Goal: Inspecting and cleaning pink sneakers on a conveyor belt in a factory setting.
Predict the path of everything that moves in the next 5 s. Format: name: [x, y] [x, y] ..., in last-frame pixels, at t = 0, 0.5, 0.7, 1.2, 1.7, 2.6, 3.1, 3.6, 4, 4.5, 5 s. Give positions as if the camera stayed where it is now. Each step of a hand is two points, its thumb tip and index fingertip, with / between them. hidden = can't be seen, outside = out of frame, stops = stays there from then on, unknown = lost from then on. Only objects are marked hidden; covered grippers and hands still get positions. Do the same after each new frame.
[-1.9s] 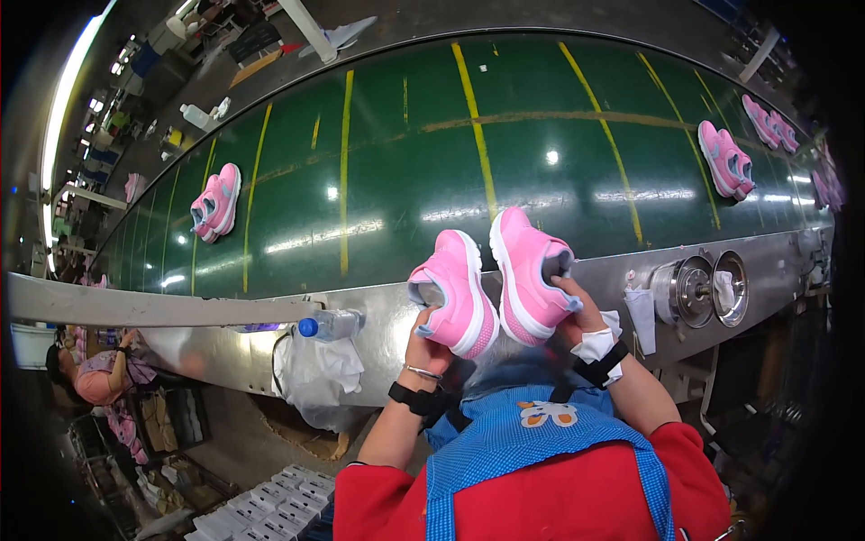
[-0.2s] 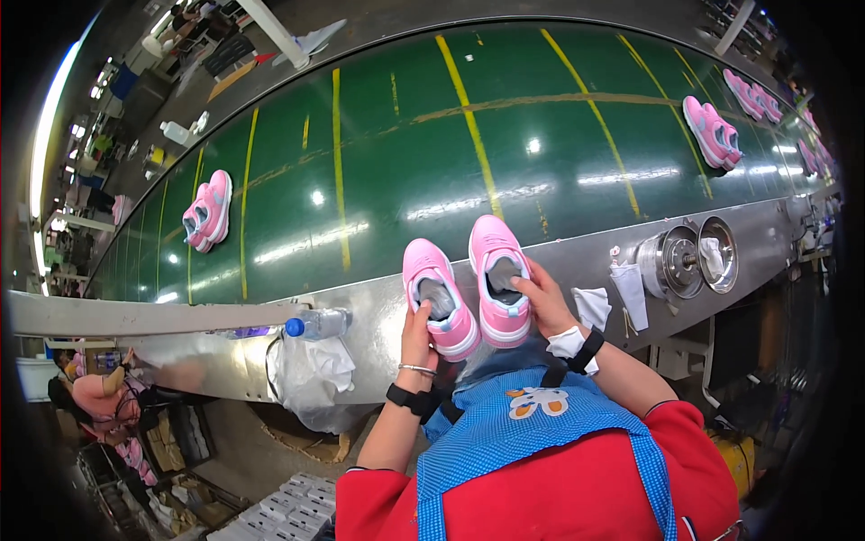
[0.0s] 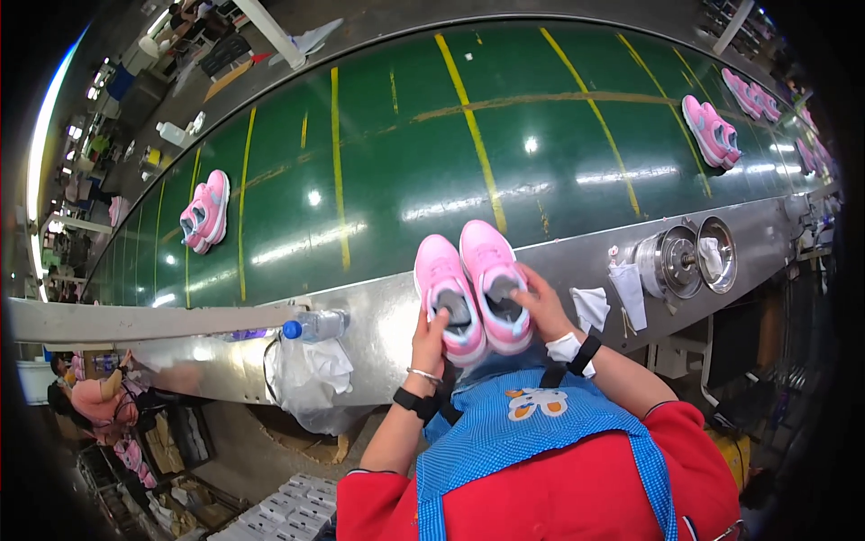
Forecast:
pink sneaker, left foot: [447, 296] [450, 299] [451, 296] [538, 86] [515, 60] [530, 55] stops
pink sneaker, right foot: [496, 284] [502, 286] [502, 280] [556, 127] [551, 64] [563, 66] stops
pink sneaker, left foot: [193, 216] [193, 216] [193, 216] [193, 216] [193, 216] [193, 216] [201, 204] [274, 186] [394, 170] [498, 278] [482, 299]
pink sneaker, right foot: [212, 210] [212, 210] [212, 210] [212, 210] [212, 210] [212, 210] [228, 205] [262, 188] [435, 170] [525, 273] [511, 272]
left hand: [444, 314]/[435, 299] [454, 341]/[448, 328] [456, 333]/[447, 323] [467, 347]/[438, 320] [470, 366]/[438, 326] [285, 164]/[275, 157] [233, 247]/[220, 235] [274, 180]/[260, 174] [390, 209]/[366, 193] [502, 326]/[490, 294] [519, 346]/[516, 330]
right hand: [514, 296]/[518, 265] [496, 372]/[475, 342] [491, 360]/[484, 335] [531, 101]/[539, 101] [525, 82]/[531, 66] [440, 197]/[440, 170] [455, 198]/[450, 172] [439, 193]/[440, 172] [461, 262]/[471, 235] [486, 325]/[512, 280] [480, 305]/[511, 274]

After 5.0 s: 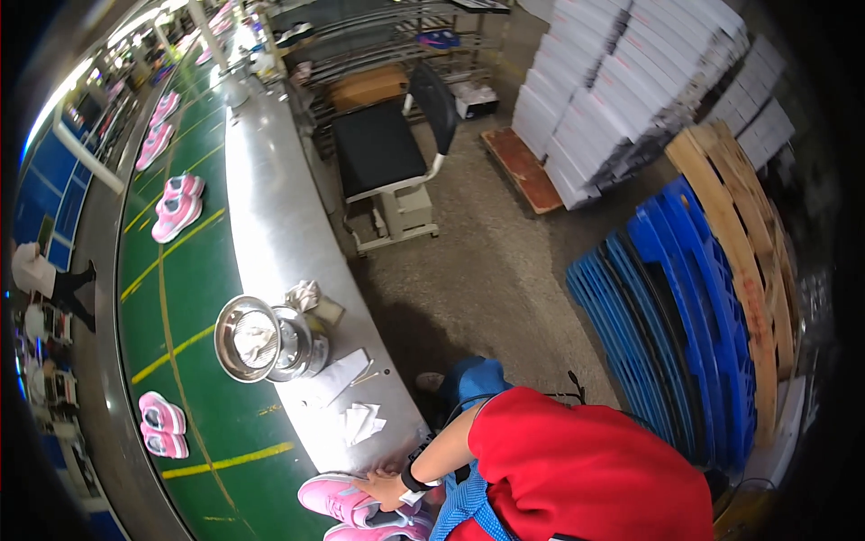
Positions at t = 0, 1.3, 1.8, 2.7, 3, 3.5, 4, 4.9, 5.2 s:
pink sneaker, left foot: [372, 533] [412, 528] outside outside outside outside outside outside outside
pink sneaker, right foot: [346, 498] [366, 501] outside [360, 514] [353, 515] [358, 503] [358, 511] [362, 532] [370, 518]
left hand: [415, 462]/[402, 462] [456, 501]/[447, 499] [434, 513]/[420, 514] [441, 523]/[429, 518] [430, 529]/[416, 526] [423, 535]/[411, 532] outside outside [444, 535]/outside
right hand: [386, 506]/[352, 481] [393, 467]/[387, 476] [393, 531]/[402, 534] [371, 491]/[371, 491] [364, 492]/[368, 494] [365, 482]/[367, 483] [368, 487]/[345, 487] [393, 491]/[348, 508] [376, 491]/[343, 485]

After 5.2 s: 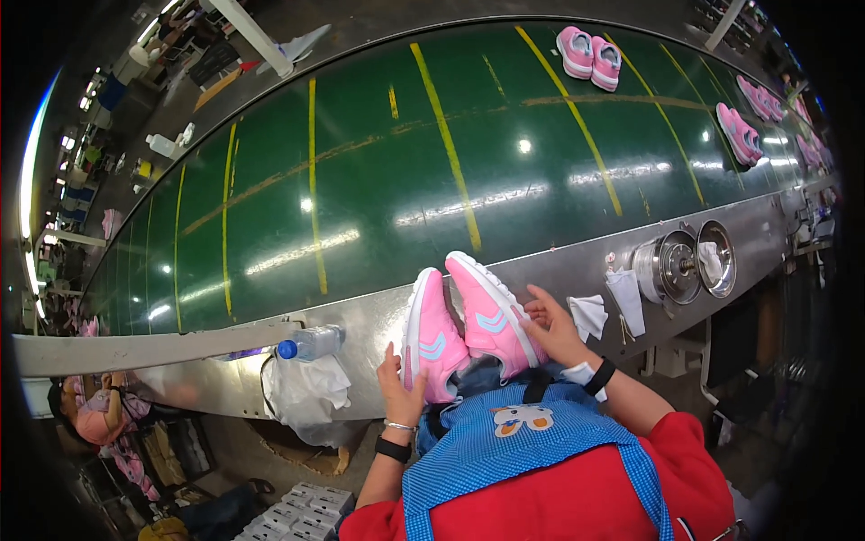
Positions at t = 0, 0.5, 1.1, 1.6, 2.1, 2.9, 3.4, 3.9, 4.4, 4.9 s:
pink sneaker, left foot: [432, 337] [434, 340] [422, 340] [416, 337] [412, 326] [434, 320] stops
pink sneaker, right foot: [493, 315] [498, 315] [500, 310] [501, 307] [503, 295] [491, 293] [497, 305] [505, 306] stops
left hand: [429, 374]/[391, 344] [408, 346]/[406, 333] [388, 339]/[406, 342] [380, 337]/[401, 339] [377, 331]/[403, 316] [404, 326]/[429, 312] [437, 365]/[436, 345] [435, 366]/[437, 348] [434, 362]/[442, 347] [436, 369]/[438, 351]
right hand: [521, 327]/[529, 290] [517, 315]/[512, 291] [524, 297]/[513, 285] [526, 299]/[514, 287] [534, 279]/[504, 284] [519, 278]/[490, 282] [518, 325]/[506, 309] [525, 323]/[512, 320] [527, 330]/[512, 325] [527, 331]/[515, 327]

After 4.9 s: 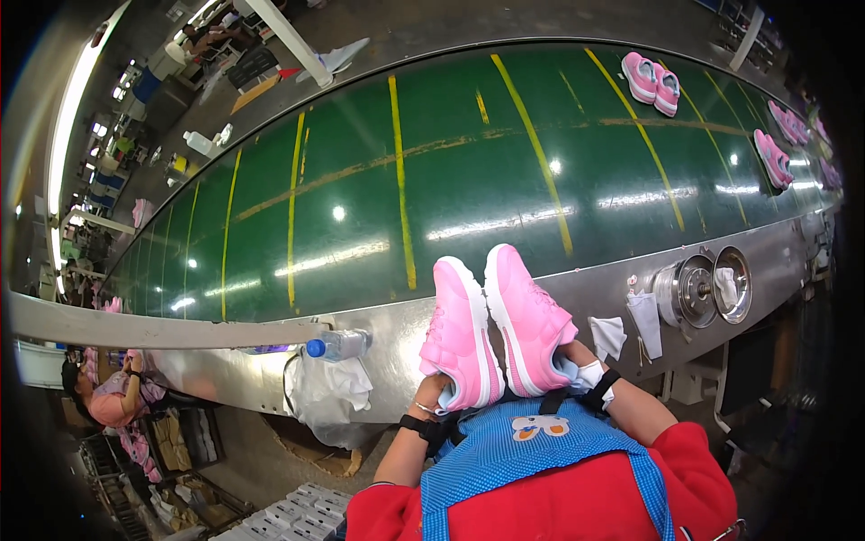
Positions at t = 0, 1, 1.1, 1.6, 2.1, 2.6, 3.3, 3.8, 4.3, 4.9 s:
pink sneaker, left foot: [459, 335] [455, 338] [456, 338] [457, 336] [498, 291] [612, 145] [621, 171] stops
pink sneaker, right foot: [528, 321] [529, 323] [529, 323] [510, 319] [546, 265] [648, 144] hidden hidden hidden hidden
left hand: [455, 378]/[459, 360] [444, 364]/[450, 349] [443, 364]/[448, 350] [467, 382]/[458, 359] [483, 359]/[480, 346] [498, 396]/[490, 387] [493, 428]/[483, 417] [490, 445]/[478, 437] [503, 468]/[489, 462] [465, 529]/[452, 535]

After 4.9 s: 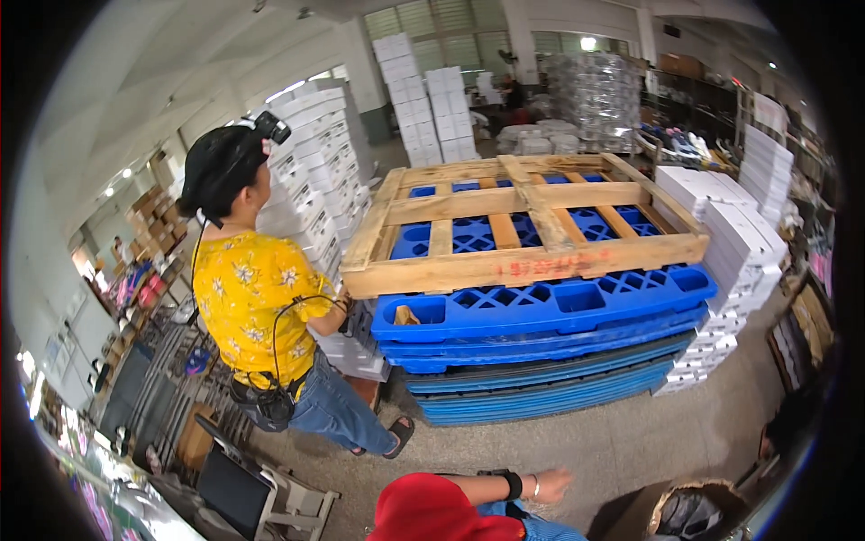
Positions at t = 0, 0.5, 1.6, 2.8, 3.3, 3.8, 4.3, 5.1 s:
left hand: [556, 492]/[570, 476] [541, 338]/[527, 303] [510, 482]/[500, 483] outside/[576, 539] outside outside outside outside
right hand: outside [626, 500]/[627, 498] outside outside outside outside outside outside

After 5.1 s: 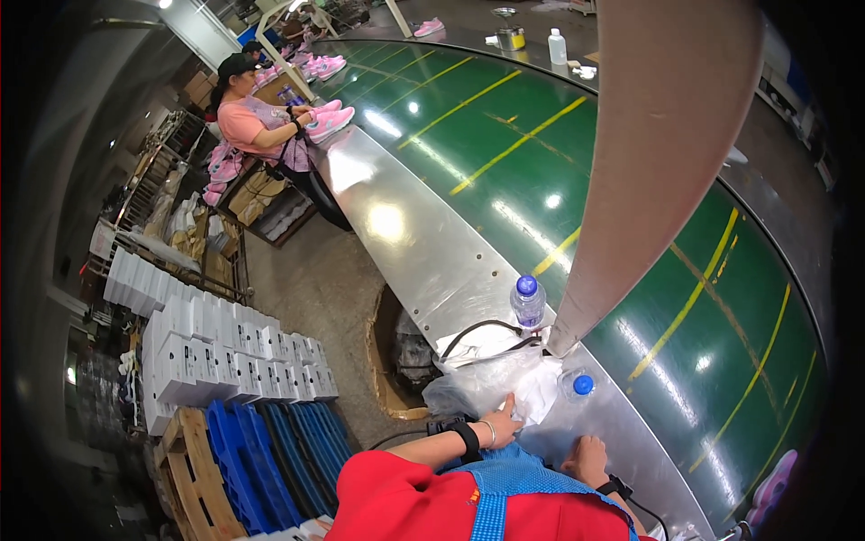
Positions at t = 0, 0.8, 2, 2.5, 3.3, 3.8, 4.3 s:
left hand: [509, 438]/[521, 425] [510, 439]/[523, 418] [504, 452]/[523, 417] [499, 452]/[521, 414] unknown
right hand: [563, 467]/[580, 446] [571, 463]/[586, 442] [565, 460]/[583, 438] [564, 458]/[581, 442] [709, 536]/[705, 528] unknown

